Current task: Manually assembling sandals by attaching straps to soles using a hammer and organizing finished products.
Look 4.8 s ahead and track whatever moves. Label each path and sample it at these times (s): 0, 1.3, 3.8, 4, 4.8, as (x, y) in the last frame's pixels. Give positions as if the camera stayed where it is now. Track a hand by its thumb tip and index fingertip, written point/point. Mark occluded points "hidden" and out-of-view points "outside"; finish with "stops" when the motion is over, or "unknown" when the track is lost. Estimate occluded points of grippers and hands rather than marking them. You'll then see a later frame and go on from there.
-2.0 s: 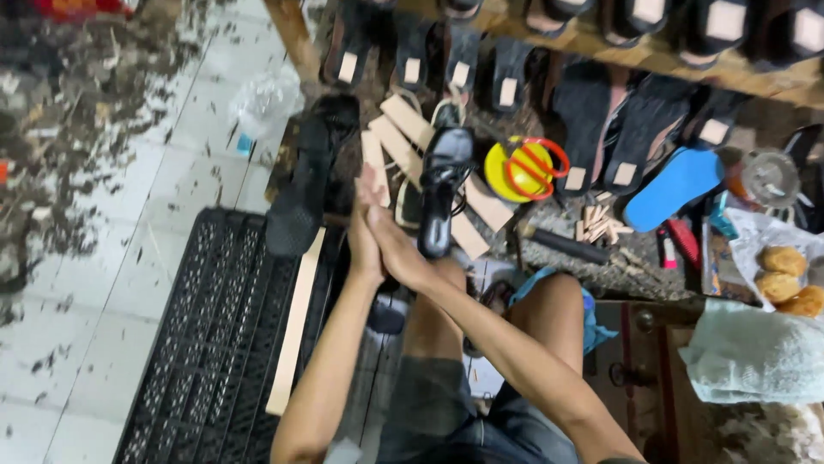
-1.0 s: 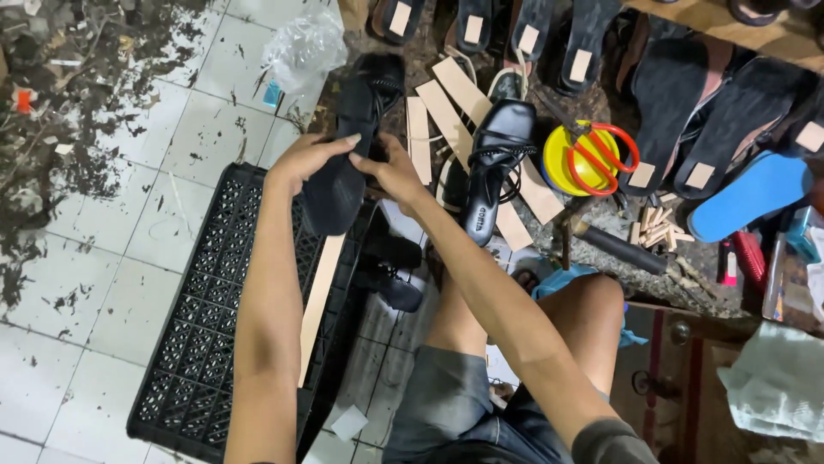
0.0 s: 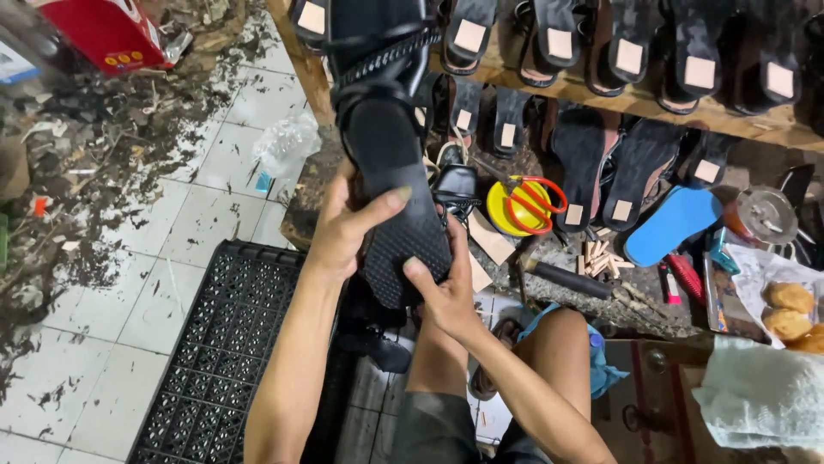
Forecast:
black sandal with loose rubber sole: (390, 161) outside hidden hidden hidden
left hand: (418, 202)/(390, 148) outside outside outside (591, 404)/(602, 380)
right hand: (415, 263)/(446, 208) outside (494, 271)/(500, 231) (502, 273)/(506, 234) (567, 392)/(582, 366)

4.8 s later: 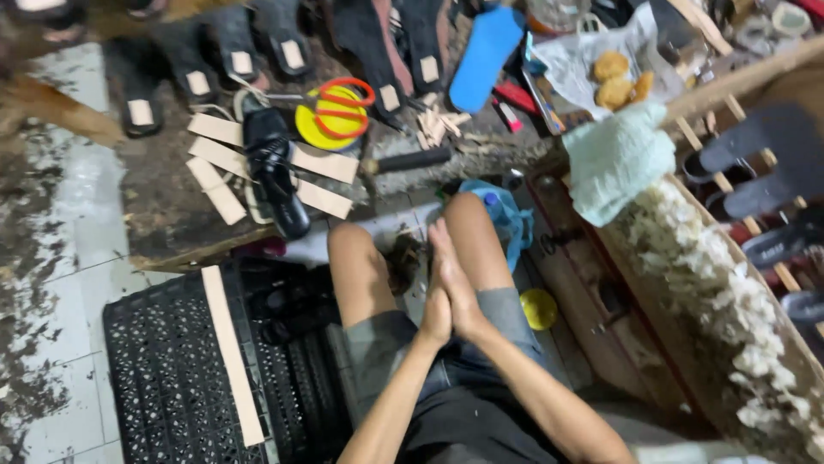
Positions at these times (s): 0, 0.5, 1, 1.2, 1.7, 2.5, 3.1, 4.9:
black strappy sandal with pink underside: (788, 241) (788, 241) (788, 241) (801, 232) (765, 238) (791, 235) (757, 243) (808, 231)
left hand: (441, 262)/(449, 237) (561, 271)/(562, 265) (705, 238)/(681, 233) (763, 221)/(734, 216) (757, 206)/(779, 204) outside (777, 223)/outside (739, 220)/(763, 203)
right hand: (441, 262)/(440, 234) (594, 226)/(587, 198) (750, 223)/(750, 214) outside outside outside outside outside

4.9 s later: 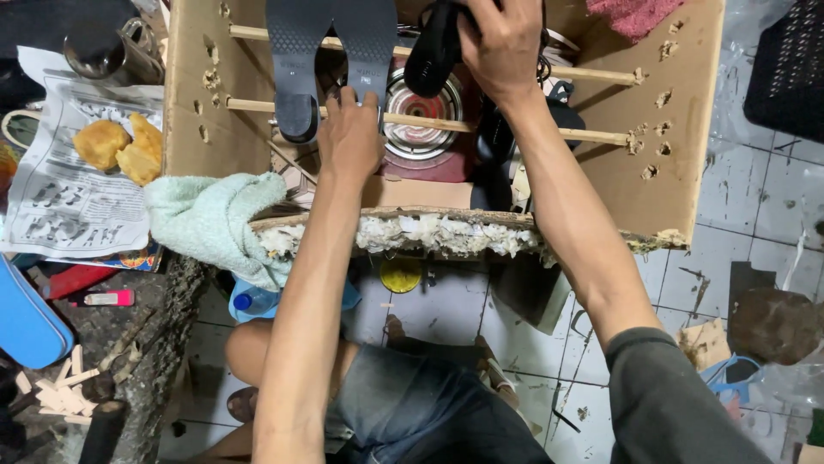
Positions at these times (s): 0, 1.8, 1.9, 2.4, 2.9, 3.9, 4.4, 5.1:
black strappy sandal with pink underside: (440, 45) hidden (279, 247) outside outside outside outside outside
hammer with black handle: (103, 436) (103, 436) (103, 436) (103, 436) (103, 436) (278, 412) (295, 398) (296, 431)
left hand: (375, 138)/(370, 103) (299, 219)/(217, 174) (275, 317)/(97, 308) outside outside outside outside outside

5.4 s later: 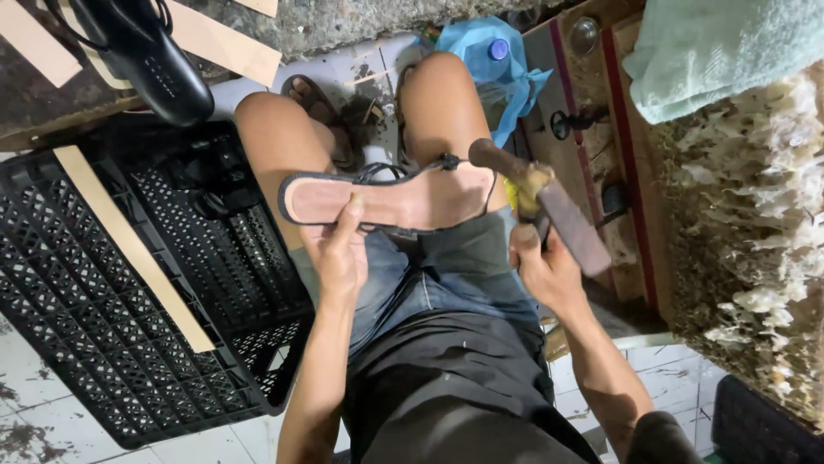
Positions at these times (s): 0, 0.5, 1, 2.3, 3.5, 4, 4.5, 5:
black strappy sandal with pink underside: (393, 200) (401, 203) (400, 196) (429, 227) (424, 246) (419, 241) (420, 229) (406, 196)
hammer with black handle: (534, 209) (529, 190) (566, 168) (568, 213) (564, 250) (536, 268) (507, 215) outside
left hand: (356, 203)/(330, 186) (360, 206)/(336, 195) (358, 207)/(334, 197) (443, 228)/(425, 224) (438, 246)/(425, 253) (423, 246)/(411, 253) (421, 240)/(408, 239) (415, 187)/(415, 160)
right hand: (525, 224)/(510, 249) (524, 198)/(517, 227) (557, 176)/(539, 202) (570, 222)/(549, 238) (556, 255)/(534, 272) (520, 275)/(510, 308) (499, 225)/(494, 195) (333, 10)/outside

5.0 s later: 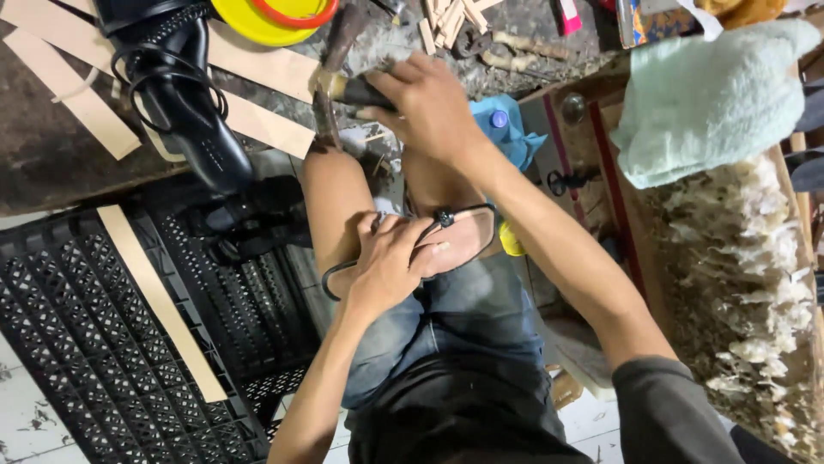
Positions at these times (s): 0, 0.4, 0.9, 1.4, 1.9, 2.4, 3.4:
hammer with black handle: (363, 92) (396, 100) (396, 100) (396, 100) (396, 100) (396, 100) hidden
small beige strip: hidden hidden hidden outside (420, 141) (383, 299) (377, 322)
small beige strip: hidden hidden outside (462, 8) (430, 142) (438, 277) (390, 288)
left hand: (432, 248)/(432, 224) (430, 189)/(420, 183) (449, 19)/outside outside/(461, 1) (418, 139)/(416, 116) (365, 299)/(364, 283) (367, 319)/(371, 299)
right hand: (366, 107)/(376, 72) (472, 3)/(488, 21) outside (471, 13)/outside (436, 144)/(430, 138) (458, 275)/(444, 267) (400, 285)/(400, 285)

